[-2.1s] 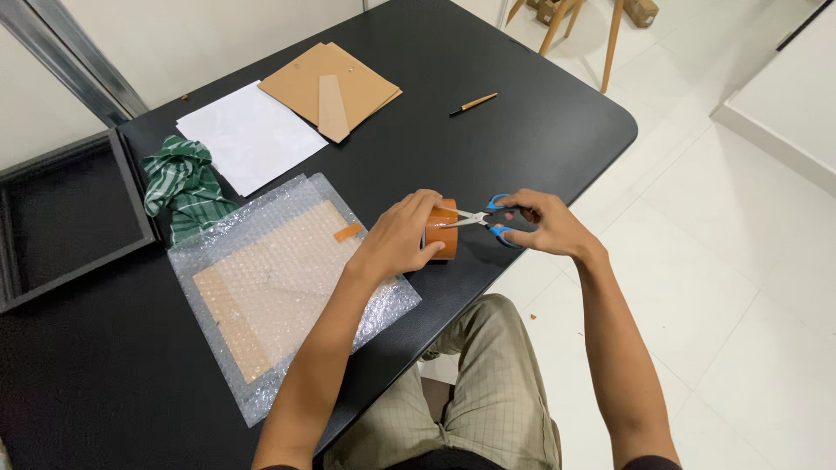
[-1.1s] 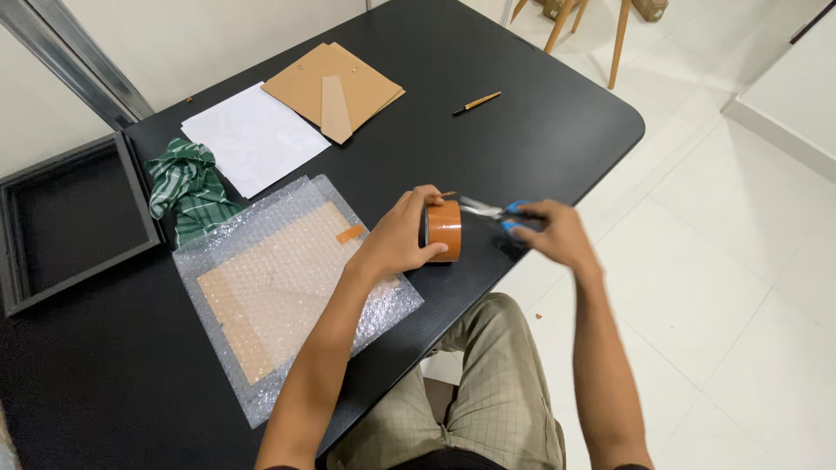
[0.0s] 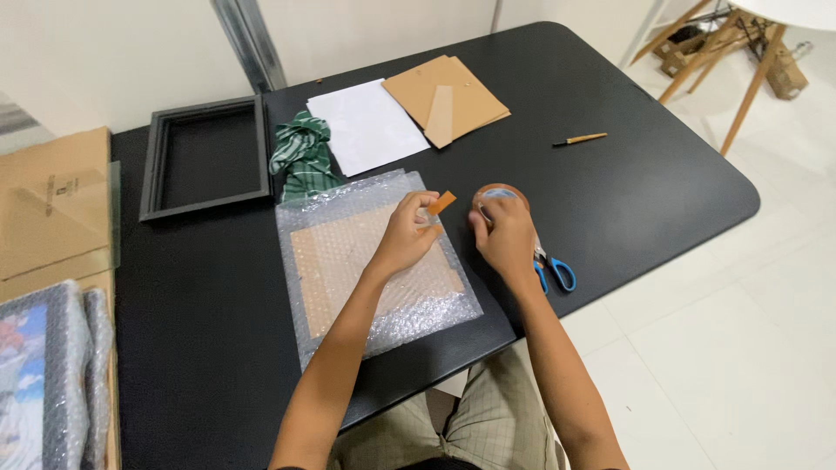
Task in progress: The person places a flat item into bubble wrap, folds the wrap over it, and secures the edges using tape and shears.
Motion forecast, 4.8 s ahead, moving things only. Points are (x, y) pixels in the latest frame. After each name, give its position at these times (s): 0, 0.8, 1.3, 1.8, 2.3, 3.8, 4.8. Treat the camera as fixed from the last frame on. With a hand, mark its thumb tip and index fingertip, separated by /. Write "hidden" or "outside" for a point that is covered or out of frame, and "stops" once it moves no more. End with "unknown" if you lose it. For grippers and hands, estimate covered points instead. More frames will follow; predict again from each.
orange packing tape roll: (500, 209) (497, 209) (497, 209) (497, 209) (497, 209) (497, 211) (503, 249)
orange tape strip: (441, 202) (411, 183) (405, 185) (412, 182) (406, 190) hidden (417, 197)
left hand: (434, 231)/(439, 205) (400, 224)/(394, 207) (398, 223)/(398, 201) (399, 223)/(397, 201) (401, 224)/(399, 197) (414, 209)/(419, 179) (499, 252)/(500, 232)
right hand: (472, 216)/(477, 202) (420, 180)/(420, 179) (416, 182)/(416, 182) (422, 179)/(422, 178) (420, 187)/(420, 187) (472, 236)/(485, 218) (510, 254)/(517, 233)

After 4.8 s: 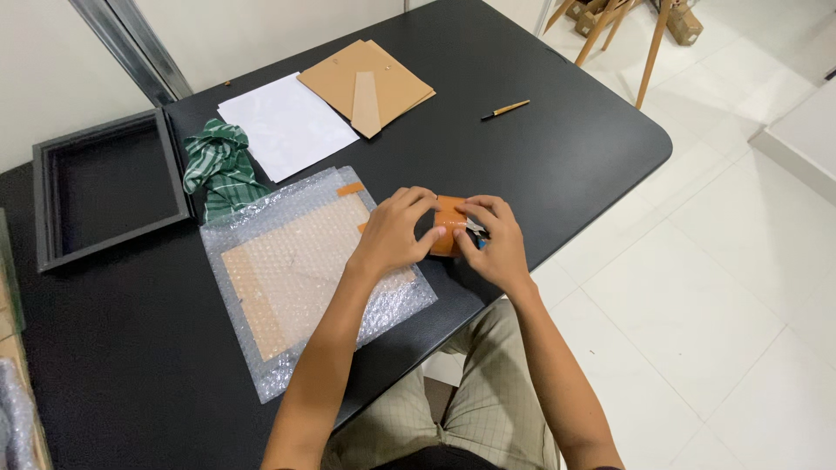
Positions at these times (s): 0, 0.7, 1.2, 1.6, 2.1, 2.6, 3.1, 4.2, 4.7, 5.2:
blue-handled scissors: (478, 231) (478, 231) (478, 231) (478, 231) (478, 231) (521, 216) (492, 220) stops
left hand: (443, 230)/(441, 210) (442, 208)/(435, 212) (442, 207)/(438, 205) (452, 209)/(451, 206) (450, 204)/(448, 204) (458, 236)/(452, 207) (456, 250)/(452, 212) stops
right hand: (454, 230)/(457, 208) (462, 213)/(460, 213) (466, 211)/(462, 213) (463, 210)/(460, 212) (504, 228)/(511, 214) (534, 238)/(537, 221) (513, 236)/(500, 210) (514, 227)/(501, 214) (518, 230)/(505, 208) (508, 225)/(496, 209)

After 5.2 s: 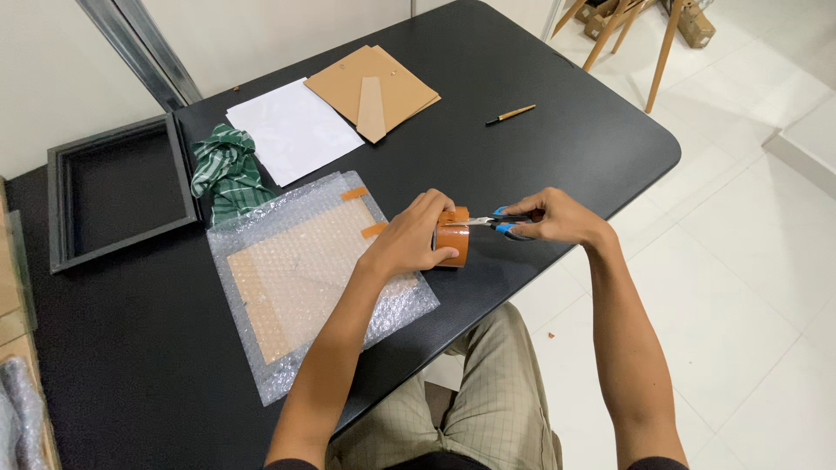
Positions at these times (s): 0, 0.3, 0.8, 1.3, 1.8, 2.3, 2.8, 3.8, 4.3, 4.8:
orange packing tape roll: (452, 238) (452, 237) (452, 237) (454, 239) (448, 231) (429, 220) (427, 210) stops
orange tape strip: hidden hidden hidden (456, 214) (434, 183) (401, 184) (389, 245) (397, 279) stops
left hand: (457, 257)/(451, 216) (456, 258)/(451, 218) (458, 257)/(451, 215) (458, 260)/(453, 216) (456, 242)/(431, 185) (436, 225)/(397, 187) (381, 272)/(382, 249) (384, 296)/(387, 273) (389, 286)/(385, 270) (391, 284)/(398, 275)
right hand: (508, 229)/(495, 213) (512, 233)/(498, 218) (510, 234)/(497, 214) (498, 233)/(484, 213) (509, 232)/(510, 217) (442, 235)/(447, 222) (423, 229)/(422, 215) (407, 276)/(406, 272) (412, 279)/(409, 276) (415, 274)/(420, 255)

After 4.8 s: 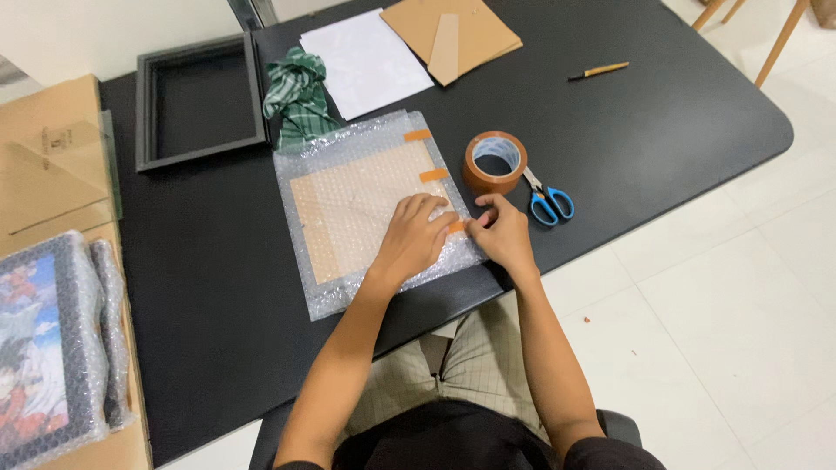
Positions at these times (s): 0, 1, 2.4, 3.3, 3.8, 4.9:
bubble-wrapped picture frame: (376, 214) (347, 238) (365, 238) (363, 239) (371, 237) (364, 238)
orange tape strip: (417, 136) (399, 160) (277, 194) stops
orange tape strip: (457, 226) (428, 257) (383, 157) stops
left hand: (446, 229)/(454, 221) (275, 244)/(261, 239) (331, 262)/(301, 240) (302, 210)/(281, 185) (277, 224)/(264, 200) (280, 242)/(256, 240)
right hand: (471, 223)/(479, 205) (421, 217)/(426, 214) (408, 204)/(406, 181) (369, 191)/(390, 153) (424, 179)/(413, 157) (420, 190)/(433, 177)

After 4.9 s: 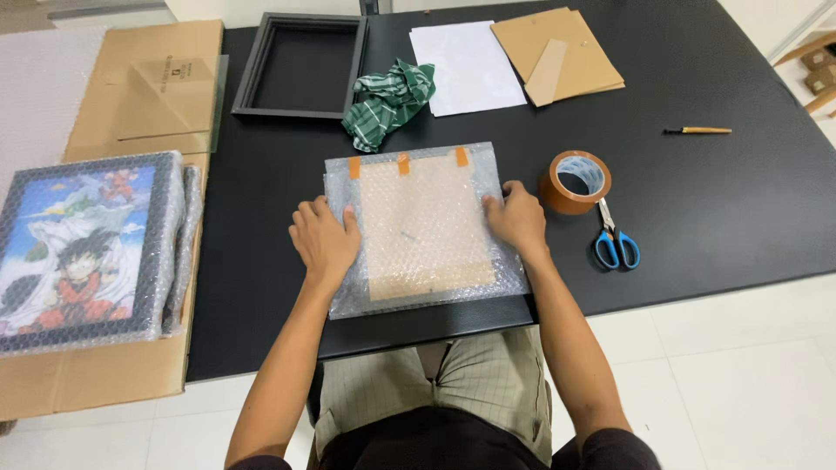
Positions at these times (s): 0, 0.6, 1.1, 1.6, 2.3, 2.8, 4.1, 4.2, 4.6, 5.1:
bubble-wrapped picture frame: (422, 230) (423, 231) (415, 215) (412, 207) (415, 204) (403, 238) (412, 245) (414, 244) (406, 244) (415, 239)
green plaid cloth: (388, 102) (388, 102) (388, 102) (388, 102) (388, 102) (388, 102) (388, 102) (388, 102) (382, 94) (381, 182)
orange tape strip: (354, 167) (356, 171) (344, 147) (343, 136) (346, 132) (401, 147) hidden hidden (463, 156) (463, 156)
orange tape strip: (461, 157) (462, 162) (457, 141) (460, 129) (466, 128) (487, 207) (485, 269) (485, 268) (482, 261) (479, 253)
left hand: (347, 212)/(327, 204) (350, 210)/(319, 193) (343, 192)/(341, 194) (337, 187)/(337, 181) (342, 182)/(339, 174) (375, 170)/(365, 165) (357, 196)/(339, 171) (359, 193)/(340, 170) (378, 169)/(373, 153) (327, 164)/(331, 153)
right hand: (489, 199)/(504, 190) (495, 198)/(495, 204) (485, 187)/(483, 186) (479, 179)/(475, 175) (492, 173)/(496, 178) (475, 257)/(492, 265) (416, 191)/(431, 161) (416, 187)/(429, 159) (364, 126)/(396, 63) (404, 204)/(392, 166)

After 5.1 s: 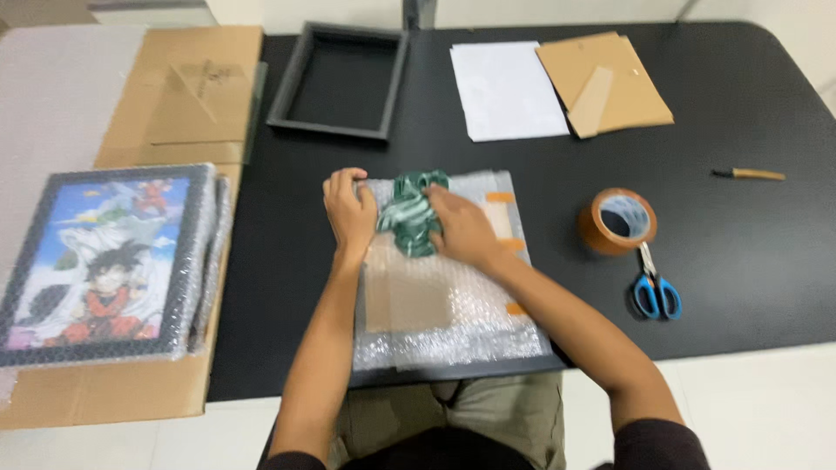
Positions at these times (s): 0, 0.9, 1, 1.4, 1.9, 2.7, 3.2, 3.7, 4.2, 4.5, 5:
orange packing tape roll: (619, 221) (619, 221) (619, 221) (619, 221) (667, 212) (554, 220) (424, 208) (421, 195) (424, 196) (421, 192) (417, 189)
bubble-wrapped picture frame: (444, 272) (441, 272) (441, 274) (445, 248) stops
green plaid cloth: (414, 211) (547, 212) (549, 213) (580, 189) stops
left hand: (359, 188)/(364, 178) (375, 221)/(341, 206) (372, 238)/(338, 227) (381, 221)/(360, 211) (578, 244)/(579, 220) (544, 248)/(544, 235) (426, 233)/(430, 212) (429, 222)/(430, 207) (441, 223)/(439, 211) (439, 221)/(435, 212) (437, 222)/(433, 216)
right hand: (435, 235)/(426, 194) (567, 240)/(604, 187) (561, 248)/(572, 202) (491, 236)/(518, 211) (640, 243)/(659, 199) (546, 248)/(574, 208) (425, 246)/(438, 159) (438, 219)/(438, 181) (445, 210)/(452, 203) (446, 206)/(455, 196) (444, 211)/(444, 210)

